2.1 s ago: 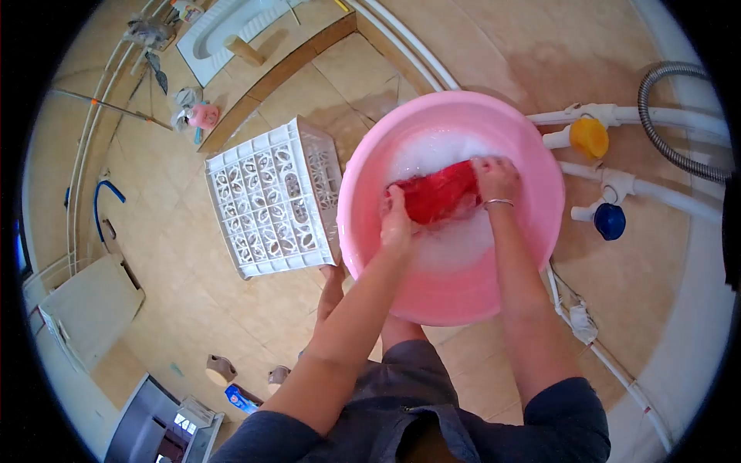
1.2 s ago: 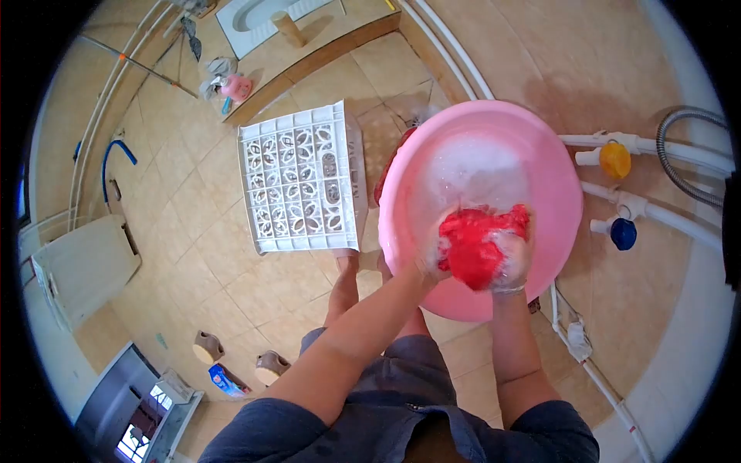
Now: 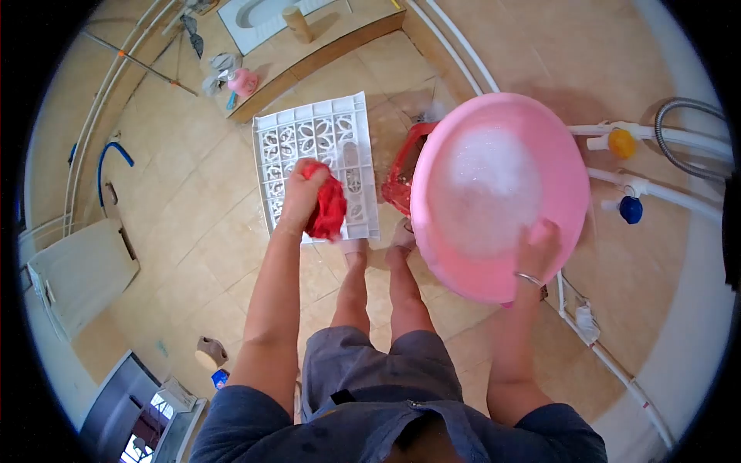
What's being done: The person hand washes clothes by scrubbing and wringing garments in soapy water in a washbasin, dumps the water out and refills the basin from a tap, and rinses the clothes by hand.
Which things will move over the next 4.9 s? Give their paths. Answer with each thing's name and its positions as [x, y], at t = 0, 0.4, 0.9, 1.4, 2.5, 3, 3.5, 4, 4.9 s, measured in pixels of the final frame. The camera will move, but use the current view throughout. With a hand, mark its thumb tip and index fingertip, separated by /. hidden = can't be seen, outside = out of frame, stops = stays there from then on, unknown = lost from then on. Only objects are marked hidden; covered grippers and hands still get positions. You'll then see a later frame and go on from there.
red garment: [325, 204] [377, 220] [335, 267] [347, 259] [317, 268] [309, 184] [305, 141] stops
pink plastic washbasin: [499, 198] [491, 204] [464, 215] [375, 188] [435, 186] [486, 215] [497, 197] stops
left hand: [325, 172]/[328, 169] [401, 191]/[404, 193] [345, 238]/[351, 244] [351, 251]/[352, 250] [322, 251]/[328, 251] [279, 169]/[291, 165] [289, 141]/[275, 136] [511, 190]/[522, 178] [566, 170]/[579, 183]
right hand: [521, 229]/[539, 221] [543, 269]/[552, 261] [554, 283]/[567, 259] [443, 263]/[461, 256] [527, 293]/[548, 270] [531, 296]/[541, 277] [595, 249]/[610, 251] [626, 201]/[636, 197] [597, 168]/[586, 179]

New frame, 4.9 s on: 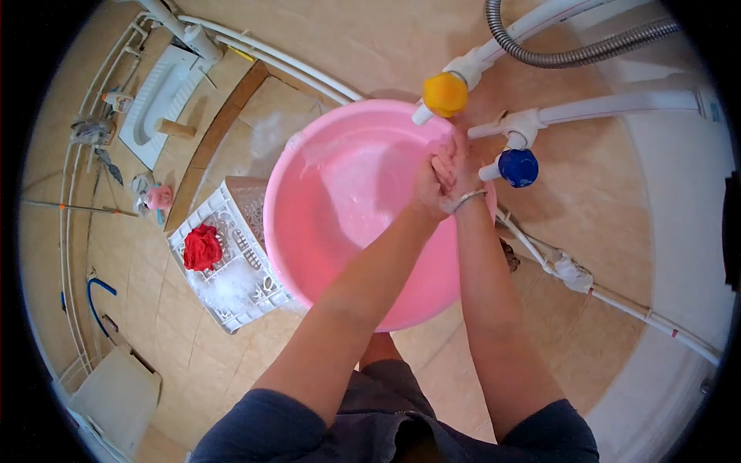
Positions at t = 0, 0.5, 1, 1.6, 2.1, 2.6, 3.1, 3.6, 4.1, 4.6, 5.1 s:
pink plastic washbasin: [380, 214] [380, 214] [380, 214] [380, 214] [380, 214] [383, 214] [375, 221] [336, 274] [268, 289] [322, 270] [392, 226]
left hand: [433, 151]/[453, 158] [475, 136]/[474, 157] [472, 135]/[467, 140] [434, 150]/[448, 156] [443, 154]/[451, 157] [290, 214]/[269, 201] [265, 215]/[261, 213] [231, 258]/[241, 258] [255, 265]/[269, 264] [232, 273]/[238, 269] [297, 215]/[294, 209]
right hand: [462, 130]/[454, 153] [465, 147]/[460, 144] [473, 166]/[444, 172] [445, 123]/[443, 149] [453, 149]/[441, 134] [477, 203]/[489, 187] [478, 219]/[488, 204] [422, 205]/[405, 197] [75, 335]/[85, 324] [451, 198]/[426, 192] [501, 215]/[500, 213]

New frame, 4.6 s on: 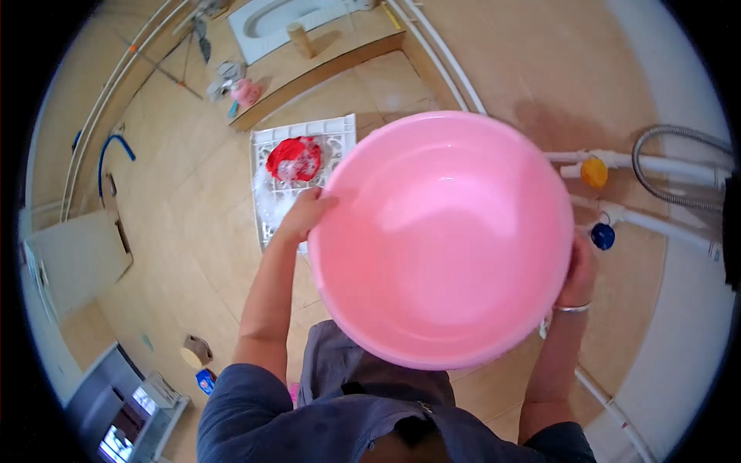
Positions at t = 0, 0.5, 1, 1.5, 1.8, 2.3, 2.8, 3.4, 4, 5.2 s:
pink plastic washbasin: [441, 240] [483, 232] stops
left hand: [339, 199]/[338, 199] [444, 185]/[437, 178] [499, 201]/[501, 179] [541, 193]/[552, 203] [544, 197]/[554, 201] [550, 226]/[551, 220] [541, 213]/[552, 194] [569, 211]/[568, 225] [553, 173]/[555, 188] [532, 198]/[553, 206]
right hand: [576, 234]/[560, 223] [555, 267]/[554, 265] [578, 199]/[562, 179] [569, 187]/[559, 209] [556, 186]/[547, 200] [542, 225]/[541, 226] [539, 219]/[532, 216] [572, 194]/[551, 198] [565, 206]/[547, 190] [540, 159]/[536, 186]

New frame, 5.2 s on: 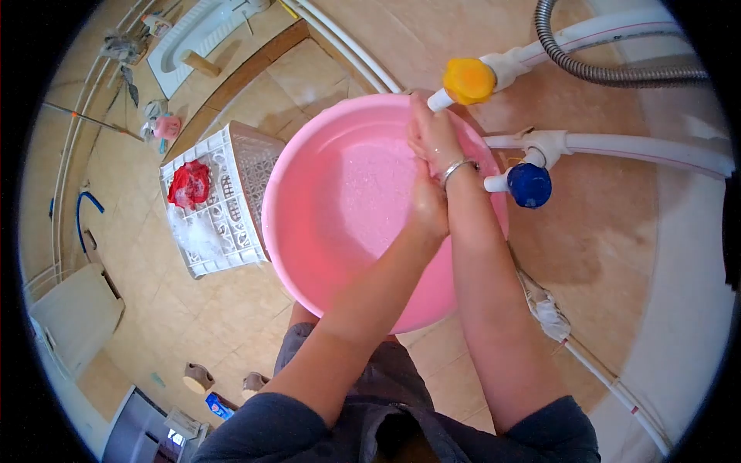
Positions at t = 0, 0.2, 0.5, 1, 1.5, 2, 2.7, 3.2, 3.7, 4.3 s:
left hand: [422, 154]/[456, 157] [451, 173]/[480, 186] [432, 191]/[450, 202] [469, 166]/[489, 179] [459, 187]/[465, 198] [487, 215]/[493, 207] [524, 211]/[538, 206] [520, 211]/[531, 208] [518, 207]/[533, 198] [527, 211]/[542, 208]
right hand: [412, 99]/[417, 137] [425, 126]/[430, 151] [473, 162]/[467, 165] [599, 222]/[567, 191] [550, 217]/[540, 213] [494, 259]/[503, 250] [493, 261]/[505, 250] [486, 262]/[504, 250] unknown

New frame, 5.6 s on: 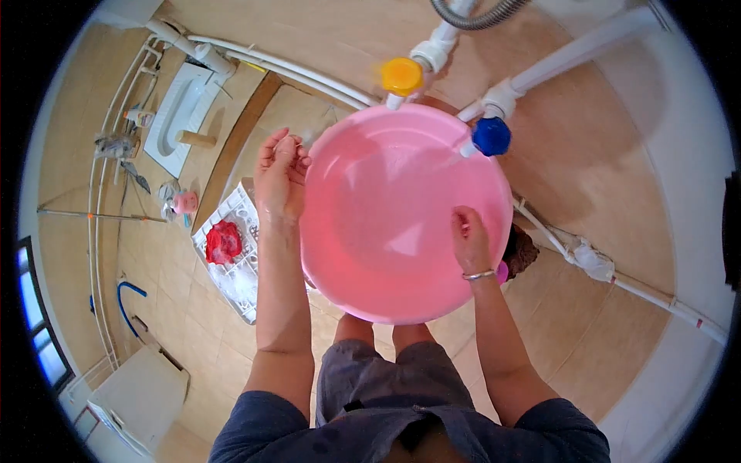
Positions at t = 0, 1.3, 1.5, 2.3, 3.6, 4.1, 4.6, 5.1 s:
pink plastic washbasin: [405, 213] [405, 213] [405, 213] [405, 213] [406, 220] [455, 254] [467, 259] [398, 215]
left hand: [287, 139]/[287, 130] [279, 116]/[303, 126] [290, 123]/[316, 131] [406, 155]/[426, 149] [298, 210]/[294, 215] [379, 227]/[382, 218] [399, 250]/[396, 236] [296, 185]/[292, 180]
right hand: [454, 219]/[456, 213] [424, 172]/[418, 173] [345, 149]/[332, 153] [414, 113]/[407, 145] [501, 234]/[512, 220] [525, 197]/[503, 185] [550, 170]/[524, 162] [517, 248]/[499, 251]

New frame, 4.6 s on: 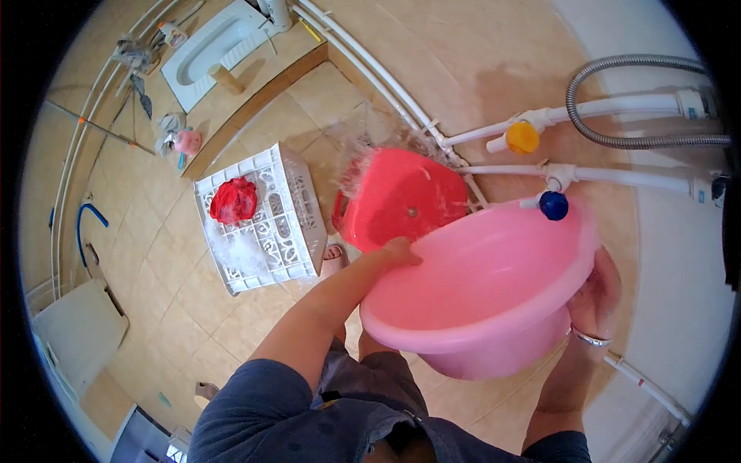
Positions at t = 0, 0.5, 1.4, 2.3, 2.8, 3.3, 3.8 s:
pink plastic washbasin: [484, 287] [431, 232] [418, 217] stops
left hand: [418, 262]/[414, 248] [369, 176]/[358, 168] [493, 177]/[512, 180] [511, 187]/[518, 192] [464, 252]/[459, 257] [470, 313]/[476, 290] [478, 322]/[491, 319]
right hand: [603, 251]/[589, 241] [524, 288]/[507, 287] [522, 161]/[518, 189] [490, 195]/[488, 187] [531, 290]/[526, 290] [512, 277]/[507, 277] [493, 289]/[504, 290]

